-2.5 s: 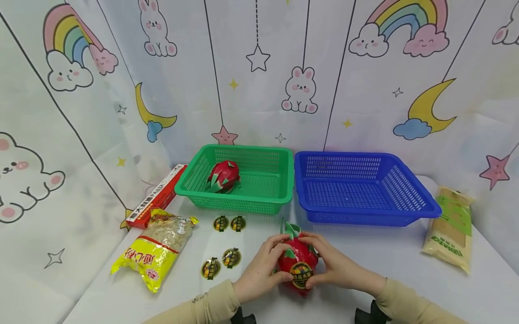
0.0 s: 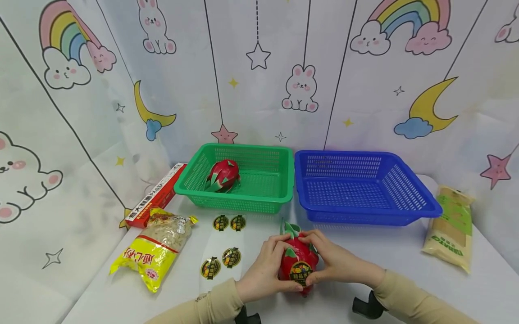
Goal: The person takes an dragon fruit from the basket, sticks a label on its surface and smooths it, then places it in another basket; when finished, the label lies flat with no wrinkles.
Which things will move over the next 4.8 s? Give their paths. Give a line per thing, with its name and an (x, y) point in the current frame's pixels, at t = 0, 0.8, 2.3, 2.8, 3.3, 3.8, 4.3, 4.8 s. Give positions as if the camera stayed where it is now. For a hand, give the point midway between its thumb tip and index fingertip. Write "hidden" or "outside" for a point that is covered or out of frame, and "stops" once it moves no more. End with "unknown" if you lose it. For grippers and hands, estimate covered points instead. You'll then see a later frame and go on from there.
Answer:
red dragon fruit with round label: (298, 263) (298, 261) (297, 261) (300, 262) (297, 260) (297, 262) (305, 259) (331, 224)
left hand: (301, 271) (294, 267) (298, 267) (296, 265) (300, 265) (289, 257) (279, 239) (282, 222)
right hand: (304, 263) (305, 256) (301, 263) (302, 253) (292, 256) (292, 266) (303, 268) (328, 231)

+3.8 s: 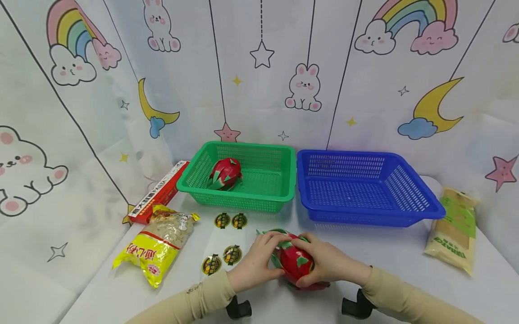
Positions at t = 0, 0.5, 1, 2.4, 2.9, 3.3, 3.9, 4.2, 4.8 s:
red dragon fruit with round label: (298, 261) (305, 258) (332, 223) (330, 179) (328, 179) (326, 180) (327, 184) (327, 186) (326, 189)
left hand: (290, 256) (280, 238) (283, 221) (314, 210) stops
right hand: (293, 264) (303, 267) (329, 231) (328, 173) (323, 173) (321, 173) (320, 177) (318, 179) (318, 183)

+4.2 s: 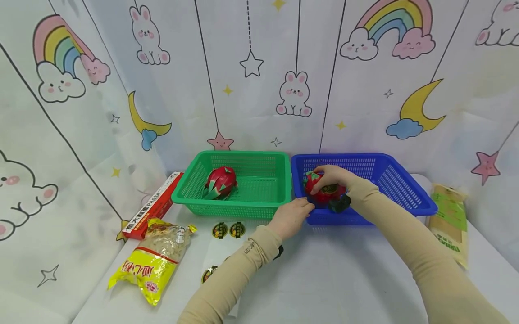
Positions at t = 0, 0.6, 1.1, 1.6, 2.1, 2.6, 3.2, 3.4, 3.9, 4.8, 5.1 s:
left hand: (314, 212) (313, 213) (312, 213) (311, 213) (311, 213) (312, 212) (311, 214) (311, 214) (311, 214) (310, 219) (303, 220)
right hand: (314, 182) (315, 186) (314, 189) (316, 190) (317, 190) (317, 190) (315, 188) (316, 189) (321, 184) (319, 193) (319, 199)

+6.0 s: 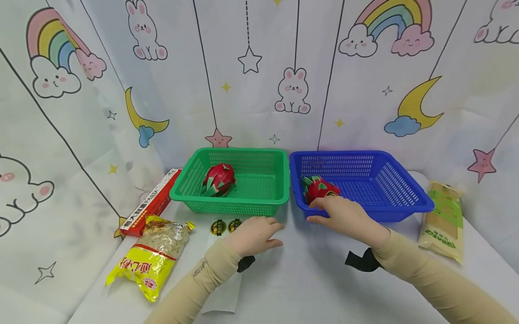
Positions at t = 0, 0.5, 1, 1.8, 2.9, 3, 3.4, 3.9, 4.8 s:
left hand: (284, 237) (280, 240) (276, 241) (252, 224) (252, 191) (253, 187) (246, 175) (236, 164) (232, 155)
right hand: (311, 217) (308, 228) (303, 237) (281, 230) (268, 203) stops

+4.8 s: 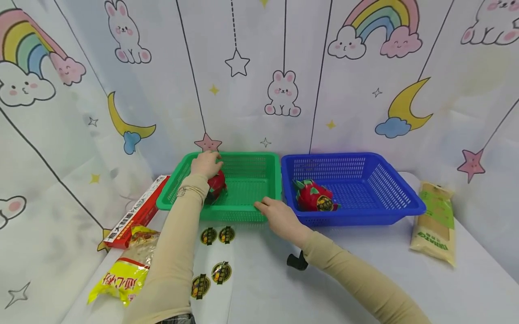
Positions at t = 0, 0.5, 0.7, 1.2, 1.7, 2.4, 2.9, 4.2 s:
red dragon fruit: (212, 183) (212, 183) (212, 183) (213, 183) (214, 183) (221, 170) (221, 170) (229, 177)
left hand: (222, 160) (221, 164) (223, 169) (223, 179) (222, 180) (231, 167) (231, 167) (238, 176)

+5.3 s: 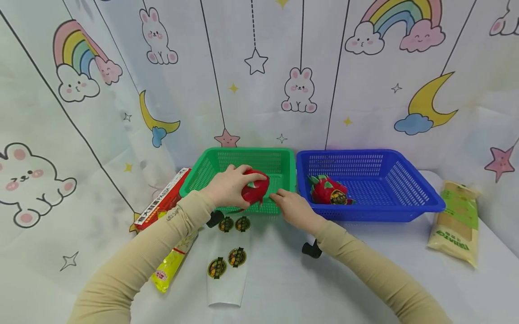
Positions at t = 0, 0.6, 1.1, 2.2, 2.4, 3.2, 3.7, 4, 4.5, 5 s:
red dragon fruit: (250, 187) (255, 200) (262, 210) (282, 240) (287, 244) (300, 250) (302, 254) (304, 257) stops
left hand: (258, 193) (263, 206) (269, 218) (288, 252) (293, 258) (303, 268) (306, 271) stops
right hand: (274, 202) (273, 211) (274, 207) (293, 234) (298, 238) (309, 244) (313, 248) (315, 250) stops

